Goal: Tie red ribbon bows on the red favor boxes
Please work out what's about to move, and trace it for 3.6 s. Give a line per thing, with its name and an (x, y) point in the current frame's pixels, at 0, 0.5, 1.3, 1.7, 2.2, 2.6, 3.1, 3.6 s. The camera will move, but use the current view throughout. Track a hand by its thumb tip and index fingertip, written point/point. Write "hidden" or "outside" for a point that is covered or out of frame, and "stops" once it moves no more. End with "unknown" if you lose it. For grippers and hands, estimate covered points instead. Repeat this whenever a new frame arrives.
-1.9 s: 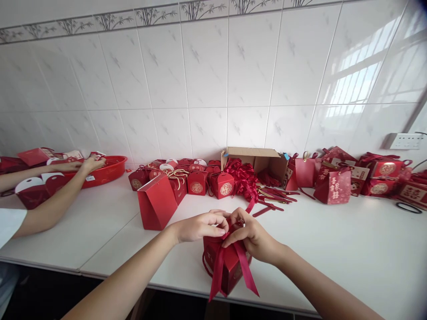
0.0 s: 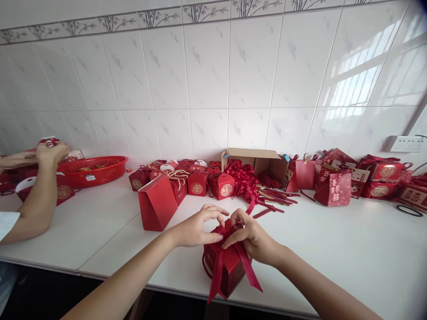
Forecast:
hexagonal red favor box: (227, 264) (227, 264) (228, 263) (228, 263) (227, 266) (227, 266) (228, 262) (226, 254)
left hand: (219, 239)/(222, 231) (212, 226)/(217, 226) (227, 226)/(227, 230) (231, 231)/(223, 233) (231, 243)/(218, 235) (232, 236)/(218, 237) (229, 236)/(219, 233) (203, 230)/(208, 230)
right hand: (236, 235)/(221, 250) (238, 235)/(220, 249) (240, 231)/(236, 230) (238, 231)/(238, 229) (242, 229)/(247, 226) (243, 224)/(247, 219) (250, 229)/(254, 226) (240, 262)/(242, 231)

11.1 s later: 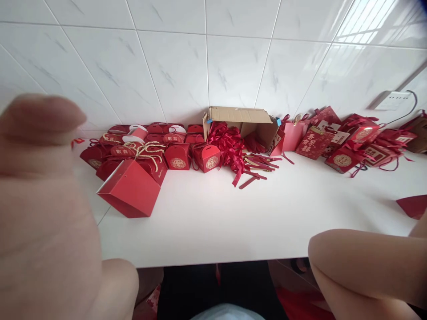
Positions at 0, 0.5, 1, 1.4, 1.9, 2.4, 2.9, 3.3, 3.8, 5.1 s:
plain red tent-shaped gift box: (131, 189) (135, 192) (193, 200) (210, 164) (215, 170) (220, 174) (193, 169) (192, 169) (191, 170) (224, 169)

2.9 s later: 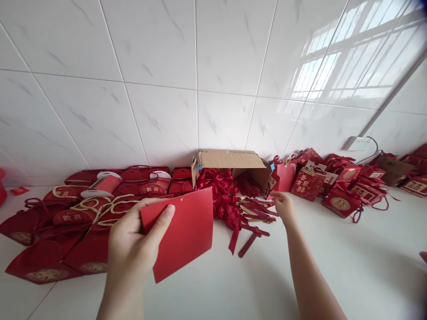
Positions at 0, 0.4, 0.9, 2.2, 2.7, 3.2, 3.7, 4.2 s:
plain red tent-shaped gift box: (181, 231) (180, 230) (179, 232) (223, 233) (225, 235) (232, 226) (224, 246) (229, 241)
dark red handle strap: hidden hidden hidden (225, 235) (214, 245) (222, 225) (197, 273) (202, 273)
left hand: (175, 206)/(168, 208) (180, 202)/(173, 202) (177, 204)/(169, 201) (219, 245)/(227, 232) (222, 248)/(232, 236) (205, 229)/(196, 222) (184, 239)/(161, 225) (219, 255)/(232, 243)
right hand: (269, 191)/(268, 193) (269, 202)/(271, 199) (273, 193)/(271, 195) (237, 239)/(233, 242) (237, 234)/(245, 221) (248, 210)/(261, 212) (230, 282)/(246, 259) (226, 268)/(244, 254)

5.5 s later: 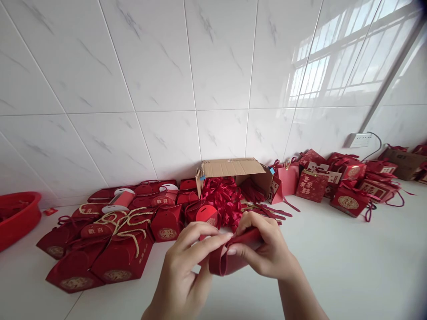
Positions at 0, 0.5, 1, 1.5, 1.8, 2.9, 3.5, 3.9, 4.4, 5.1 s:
plain red tent-shaped gift box: (236, 251) (234, 258) (235, 248) (230, 232) (230, 231) (222, 245) (224, 282) (228, 284) (228, 291) (230, 290)
dark red handle strap: (218, 262) (214, 251) (217, 261) (218, 277) (218, 280) (211, 285) (220, 293) (224, 296) (218, 289) (223, 278)
left hand: (216, 252)/(234, 238) (218, 244)/(223, 235) (221, 251)/(231, 247) (211, 262)/(232, 261) (210, 264)/(232, 265) (219, 267)/(228, 260) (206, 262)/(219, 257) (224, 280)/(234, 272) (214, 277)/(227, 272) (224, 269)/(230, 262)
right hand: (226, 253)/(241, 241) (226, 250)/(241, 241) (225, 248)/(240, 241) (234, 252)/(245, 253) (234, 257)/(245, 260) (227, 273)/(242, 262) (243, 289)/(248, 260) (240, 296)/(241, 258) (238, 291)/(240, 255) (245, 285)/(246, 252)

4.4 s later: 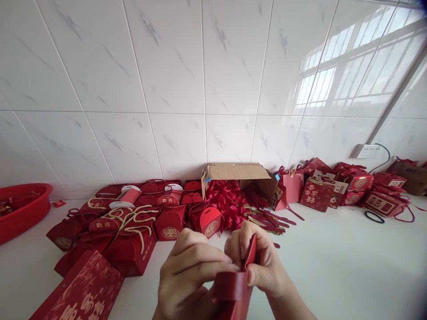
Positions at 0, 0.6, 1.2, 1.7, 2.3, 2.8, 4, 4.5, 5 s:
plain red tent-shaped gift box: (239, 289) (241, 289) (229, 250) (229, 250) (231, 247) (232, 248) (231, 239) (234, 242) (237, 238)
dark red handle strap: (229, 286) (234, 276) (206, 277) (197, 257) (212, 255) (212, 251) (224, 281) stops
left hand: (225, 274)/(238, 271) (235, 268)/(240, 262) (204, 253)/(221, 235) (204, 238)/(177, 201) (219, 242)/(226, 235) (221, 241)/(225, 235) (229, 269)/(236, 262) (237, 267)/(228, 263) (235, 269)/(232, 262)
right hand: (249, 290)/(249, 256) (256, 284)/(254, 254) (233, 270)/(249, 262) (234, 255)/(248, 250) (232, 251)/(244, 247) (231, 251)/(243, 246) (237, 268)/(248, 263) (245, 272)/(252, 268) (249, 268)/(254, 264)

